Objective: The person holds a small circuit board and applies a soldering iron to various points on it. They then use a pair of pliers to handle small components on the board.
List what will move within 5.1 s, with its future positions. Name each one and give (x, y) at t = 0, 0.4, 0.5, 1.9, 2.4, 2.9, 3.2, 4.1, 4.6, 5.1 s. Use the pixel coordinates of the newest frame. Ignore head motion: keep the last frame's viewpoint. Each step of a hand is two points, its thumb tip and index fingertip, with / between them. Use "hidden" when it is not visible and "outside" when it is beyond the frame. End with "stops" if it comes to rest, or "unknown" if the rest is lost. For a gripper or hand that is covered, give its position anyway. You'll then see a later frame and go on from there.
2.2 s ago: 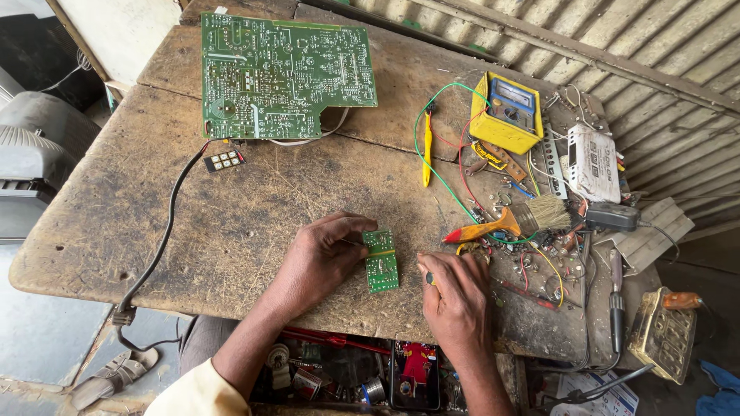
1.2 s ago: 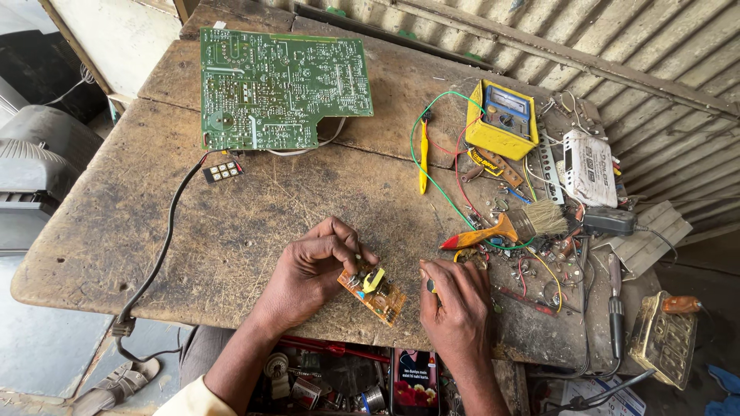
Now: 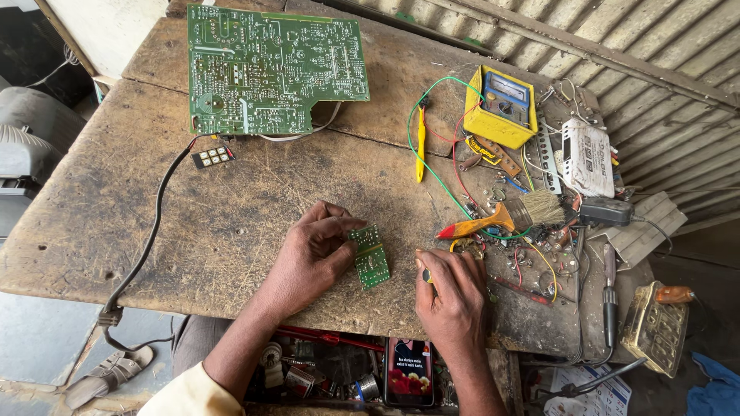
small green circuit board: (369, 257) (373, 259) (374, 259) (374, 260) (376, 262) (373, 261) (366, 266) (325, 343) (309, 359) (302, 372)
yellow and black screwdriver: (425, 275) (425, 277) (425, 278) (423, 283) (416, 287) (424, 286) (438, 282) stops
left hand: (353, 246)/(367, 226) (357, 247)/(366, 231) (358, 248)/(367, 231) (357, 248)/(366, 233) (360, 255)/(370, 234) (374, 306)/(374, 221) (371, 308)/(364, 229) (327, 396)/(325, 320) (314, 412)/(310, 336) outside/(300, 347)
right hand: (422, 264)/(423, 252) (422, 268)/(420, 252) (421, 269)/(419, 253) (403, 277)/(406, 263) (401, 280)/(401, 266) (406, 276)/(406, 265) (420, 269)/(423, 260) stops

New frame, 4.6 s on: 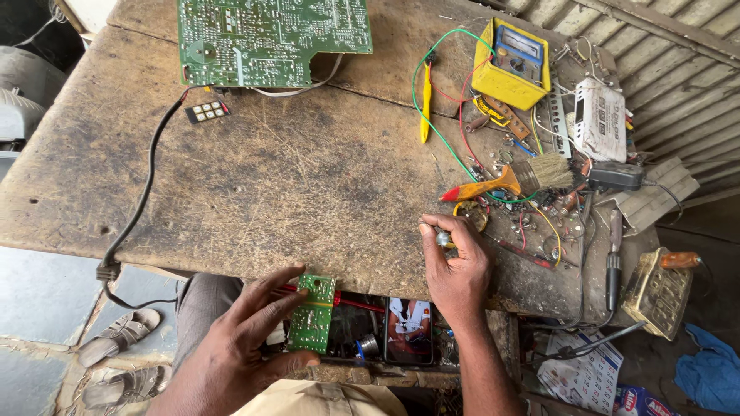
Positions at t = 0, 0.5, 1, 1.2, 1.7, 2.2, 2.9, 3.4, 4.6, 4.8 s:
small green circuit board: (311, 313) (305, 326) (333, 329) (332, 328) (326, 327) (327, 327) (320, 314) (321, 310) (324, 305) (329, 299)
left hand: (316, 362)/(312, 292) (308, 375)/(302, 303) (337, 375)/(328, 307) (335, 376)/(327, 310) (332, 378)/(321, 314) (331, 376)/(319, 313) (326, 361)/(311, 302) (325, 359)/(309, 294) (331, 354)/(299, 273) (337, 350)/(304, 266)

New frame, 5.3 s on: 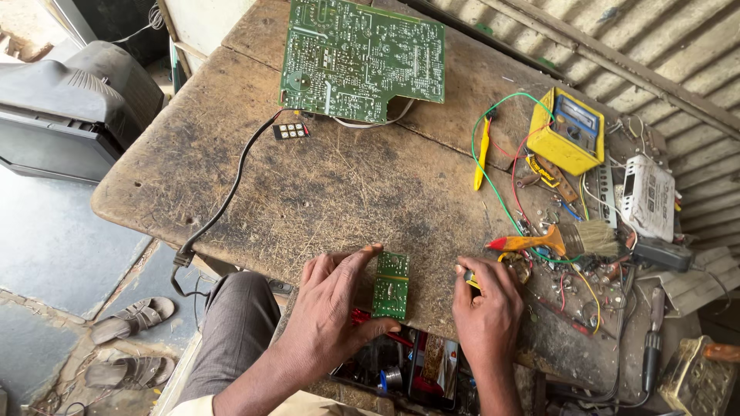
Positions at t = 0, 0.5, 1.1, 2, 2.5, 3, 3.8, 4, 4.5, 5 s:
small green circuit board: (391, 285) (392, 278) (391, 277) (393, 281) (394, 283) (414, 279) (426, 280) stops
yellow and black screwdriver: (472, 278) (469, 276) (481, 275) (482, 255) (469, 251) stops
left hand: (399, 332)/(372, 243) (395, 324)/(372, 238) (395, 323)/(370, 238) (389, 323)/(371, 237) (395, 329)/(366, 238) (419, 325)/(392, 233) (440, 332)/(414, 225) (438, 332)/(413, 227) (435, 332)/(416, 229) (437, 325)/(417, 230)
right hand: (462, 271)/(465, 259) (460, 271)/(464, 258) (467, 267)/(477, 248) (476, 270)/(493, 236) (475, 269)/(496, 241) (435, 294)/(435, 282) (432, 298)/(427, 280) (430, 297)/(428, 282) (435, 297)/(433, 279) (431, 298)/(432, 272)

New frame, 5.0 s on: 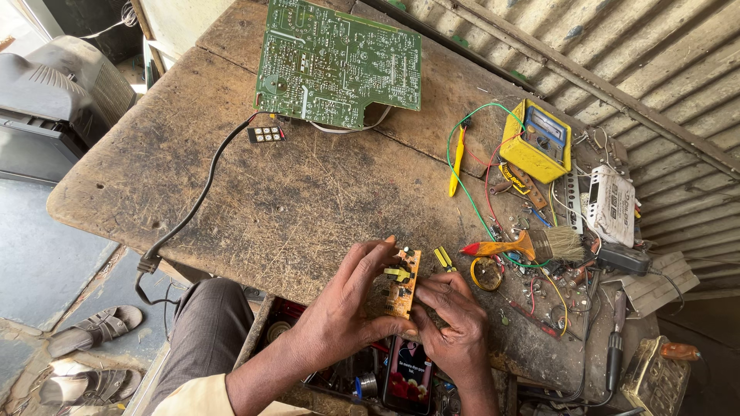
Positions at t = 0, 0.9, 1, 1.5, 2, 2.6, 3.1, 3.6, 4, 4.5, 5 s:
small green circuit board: (401, 284) (405, 279) (405, 279) (410, 279) (408, 287) (408, 290) (409, 290) (402, 279) (402, 282) (402, 277) (389, 276)
left hand: (410, 334)/(391, 239) (401, 323)/(403, 249) (403, 325)/(402, 250) (400, 312)/(402, 279) (390, 287)/(409, 280) (385, 284)/(405, 277) (384, 285)/(404, 281) (372, 271)/(391, 255) (392, 300)/(399, 272) (396, 319)/(389, 275) (398, 323)/(379, 284)
right hand: (406, 306)/(407, 280) (413, 297)/(415, 280) (413, 298)/(417, 280) (401, 309)/(427, 273) (404, 309)/(421, 276) (402, 310)/(427, 281) (402, 314)/(431, 284) (408, 303)/(426, 273) (409, 304)/(414, 276) (451, 287)/(465, 263) (436, 282)/(446, 259)

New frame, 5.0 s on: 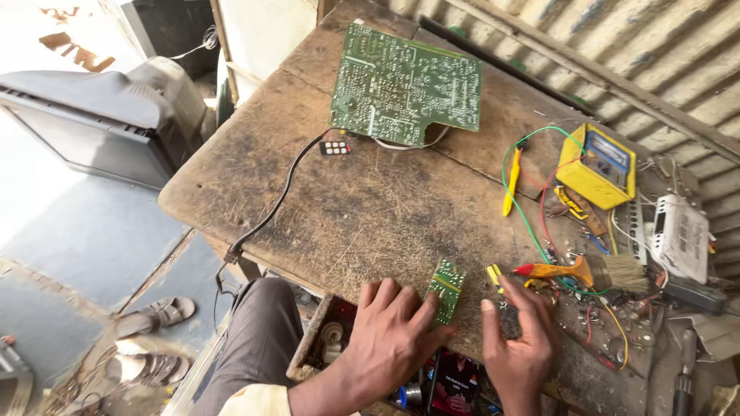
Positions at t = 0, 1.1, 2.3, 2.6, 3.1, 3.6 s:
yellow and black screwdriver: (495, 275) (495, 275) (566, 291) (564, 301) (540, 308) (543, 310)
left hand: (452, 336)/(436, 296) (427, 324)/(418, 258) (429, 326)/(418, 259) (431, 324)/(418, 260) (430, 320)/(423, 264) (425, 322)/(422, 263)
right hand: (491, 302)/(503, 279) (489, 307)/(503, 282) (566, 309)/(570, 290) (558, 311)/(562, 300) (527, 310)/(550, 289) (530, 313)/(560, 296)

